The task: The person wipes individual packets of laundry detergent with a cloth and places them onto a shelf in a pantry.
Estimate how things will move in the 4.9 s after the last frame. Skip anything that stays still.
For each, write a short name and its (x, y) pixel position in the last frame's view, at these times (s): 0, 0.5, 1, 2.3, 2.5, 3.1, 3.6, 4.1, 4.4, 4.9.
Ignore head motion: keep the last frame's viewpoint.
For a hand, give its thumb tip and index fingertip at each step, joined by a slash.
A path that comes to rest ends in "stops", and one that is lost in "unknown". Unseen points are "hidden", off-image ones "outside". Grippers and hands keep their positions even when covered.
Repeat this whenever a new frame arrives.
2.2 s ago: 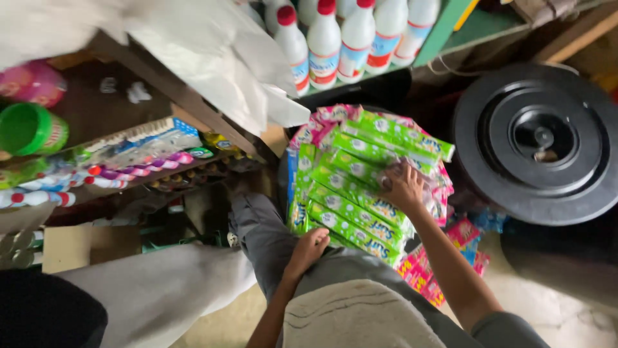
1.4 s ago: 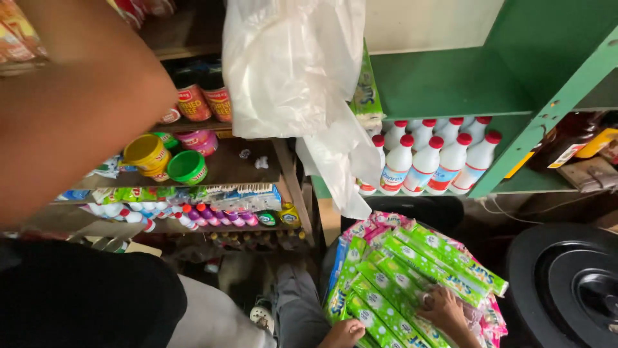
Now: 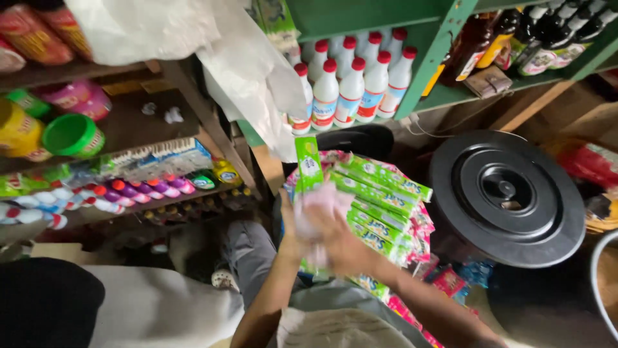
pale pink cloth: (322, 213) (362, 149) (360, 164) (308, 258) (316, 225) (319, 239) (354, 173) (348, 178) (326, 215) (340, 207)
green Surf detergent packet: (312, 198) (344, 233) (348, 252) (303, 210) (311, 220) (314, 202) (342, 244) (334, 253) (311, 241) (312, 254)
left hand: (282, 187)/(321, 178) (335, 194)/(356, 197) (341, 211)/(351, 196) (285, 191)/(306, 184) (287, 196)/(322, 194) (298, 195)/(315, 187) (336, 217)/(334, 196) (327, 219)/(347, 209) (311, 206)/(331, 210) (304, 217)/(324, 212)
right hand: (328, 265)/(304, 240) (350, 173)/(361, 137) (351, 163)/(355, 153) (319, 321)/(302, 289) (313, 279)/(302, 254) (321, 288)/(305, 258) (341, 191)/(355, 156) (344, 179)/(346, 171) (315, 247)/(316, 224) (339, 218)/(337, 205)

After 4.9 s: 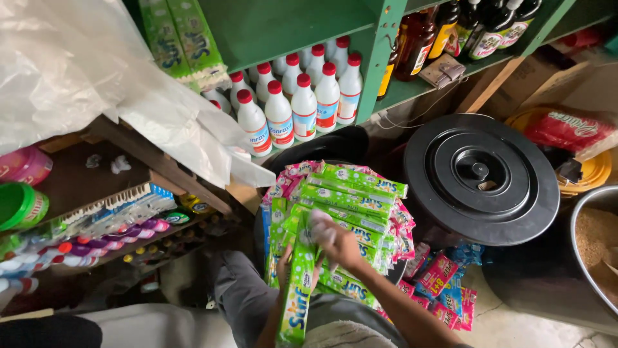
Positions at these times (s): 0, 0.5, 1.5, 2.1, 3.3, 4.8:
pale pink cloth: (322, 226) (355, 228) (355, 235) stops
green Surf detergent packet: (300, 280) (287, 285) (258, 157) (177, 72) (176, 49) hidden
left hand: (288, 243)/(307, 234) (270, 257)/(286, 244) (231, 129)/(252, 111) (262, 220)/(264, 223) (264, 296)/(248, 285) (264, 291)/(250, 281)
right hand: (321, 238)/(318, 225) (338, 231)/(328, 224) (308, 231)/(301, 188) (212, 131)/(201, 91) (190, 92)/(187, 68) (367, 210)/(366, 199)

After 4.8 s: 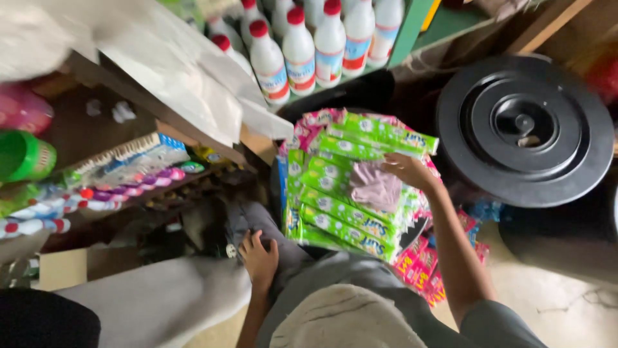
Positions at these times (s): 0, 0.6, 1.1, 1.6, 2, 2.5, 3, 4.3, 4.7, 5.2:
pale pink cloth: (375, 187) (375, 187) (375, 187) (375, 187) (375, 187) (375, 187) (375, 187) (334, 138) (332, 141) (287, 228)
green Surf detergent packet: (362, 152) (362, 152) (362, 152) (362, 152) (357, 153) (363, 156) (311, 183) (327, 220) (321, 224) (285, 201)
left hand: (273, 241)/(260, 231) (269, 238)/(256, 229) (272, 238)/(259, 229) (94, 312)/(115, 212) (260, 203)/(239, 186) (276, 218)/(260, 207) (288, 180)/(297, 167) (316, 189)/(340, 179) (318, 194)/(336, 192) (277, 191)/(304, 175)
right hand: (385, 168)/(385, 156) (360, 174)/(362, 167) (351, 166)/(360, 146) (362, 162)/(364, 155) (365, 156)/(365, 152) (356, 163)/(362, 154) (319, 222)/(313, 205) (343, 128)/(330, 127) (330, 144)/(335, 129) (299, 267)/(279, 247)

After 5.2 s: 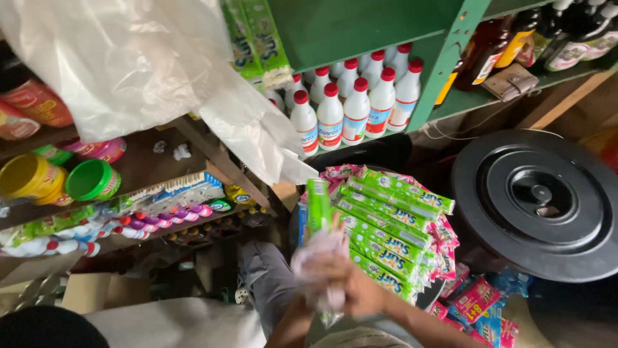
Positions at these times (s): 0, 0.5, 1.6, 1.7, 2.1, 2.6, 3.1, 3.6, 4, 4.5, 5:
pale pink cloth: (320, 263) (335, 274) (384, 200) (383, 204) (343, 275) (398, 237) (378, 266) stops
green Surf detergent packet: (321, 237) (335, 226) (364, 269) (359, 273) (321, 222) (331, 241) (337, 177) (292, 78) (268, 20) (263, 21) (263, 35)
left hand: (304, 230)/(331, 217) (330, 220)/(357, 223) (355, 252)/(368, 247) (350, 250)/(364, 251) (309, 215)/(335, 211) (311, 220)/(332, 203) (318, 162)/(348, 150) (270, 90)/(291, 75) (269, 171)/(300, 165) (290, 283)/(272, 268) (288, 280)/(271, 266)
right hand: (323, 308)/(305, 284) (334, 327)/(307, 289) (379, 205)/(385, 194) (368, 218)/(374, 202) (342, 317)/(327, 289) (376, 247)/(381, 225) (379, 266)/(382, 233) (336, 154)/(341, 124) (299, 78)/(298, 49) (287, 72)/(287, 45) (280, 103)/(298, 51)

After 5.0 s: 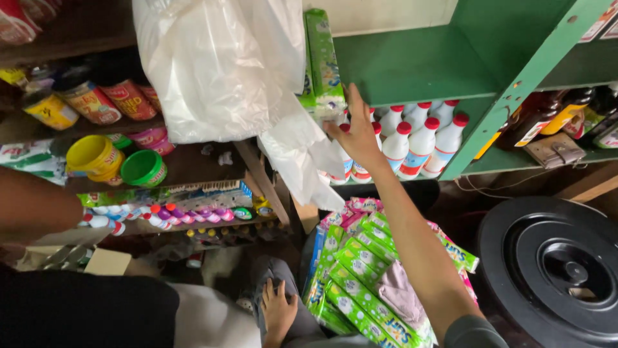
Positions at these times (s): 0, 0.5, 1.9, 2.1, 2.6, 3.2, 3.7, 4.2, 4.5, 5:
pale pink cloth: (402, 293) (402, 293) (402, 293) (402, 293) (402, 293) (402, 293) (402, 293) (405, 262) (400, 256) (375, 216)
green Surf detergent packet: (444, 249) (444, 249) (444, 249) (444, 249) (419, 221) (407, 234) (378, 256) (360, 246) (351, 242) (385, 275)
left hand: (295, 296)/(282, 278) (294, 294)/(281, 278) (288, 287)/(277, 271) (290, 286)/(279, 270) (294, 290)/(283, 274) (316, 283)/(308, 272) (331, 265)/(351, 264) (318, 252)/(339, 243) (318, 247)/(336, 235) (352, 263)/(375, 265)
right hand: (327, 127)/(353, 85) (370, 224)/(370, 205) (407, 238)/(419, 224) (394, 239)/(408, 223) (398, 249)/(416, 235) (416, 261)/(410, 256) (354, 273)/(354, 272) (377, 297)/(399, 266) (394, 279)/(405, 259) (362, 239)/(380, 209)

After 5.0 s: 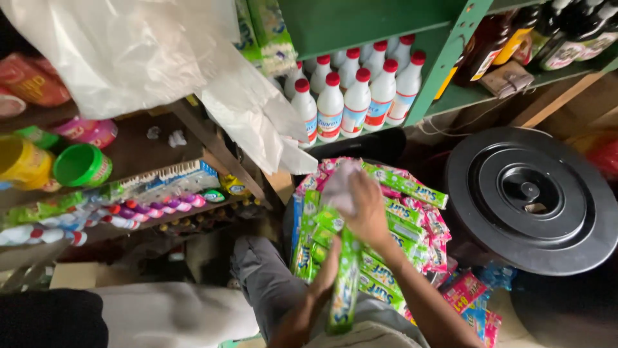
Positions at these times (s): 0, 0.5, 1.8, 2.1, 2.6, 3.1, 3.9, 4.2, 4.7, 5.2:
pale pink cloth: (341, 188) (362, 188) (362, 193) (356, 198) (333, 256) (366, 204) (397, 234) stops
green Surf detergent packet: (346, 266) (351, 260) (381, 265) (363, 267) (334, 247) (343, 269) (334, 190) (313, 138) (273, 44) (272, 26)
left hand: (331, 235)/(353, 233) (344, 243)/(349, 229) (362, 241)/(373, 241) (360, 244)/(376, 256) (331, 240)/(343, 240) (322, 232)/(351, 228) (304, 166)/(332, 148) (280, 125)/(295, 96) (242, 154)/(231, 121) (280, 273)/(264, 258)
right hand: (337, 210)/(350, 176) (368, 175)/(356, 174) (377, 190)/(363, 193) (356, 192)/(354, 192) (335, 288)/(328, 256) (370, 218)/(373, 202) (340, 294)/(349, 242) (341, 235)/(346, 195) (292, 117)/(295, 75) (267, 83)/(262, 55)

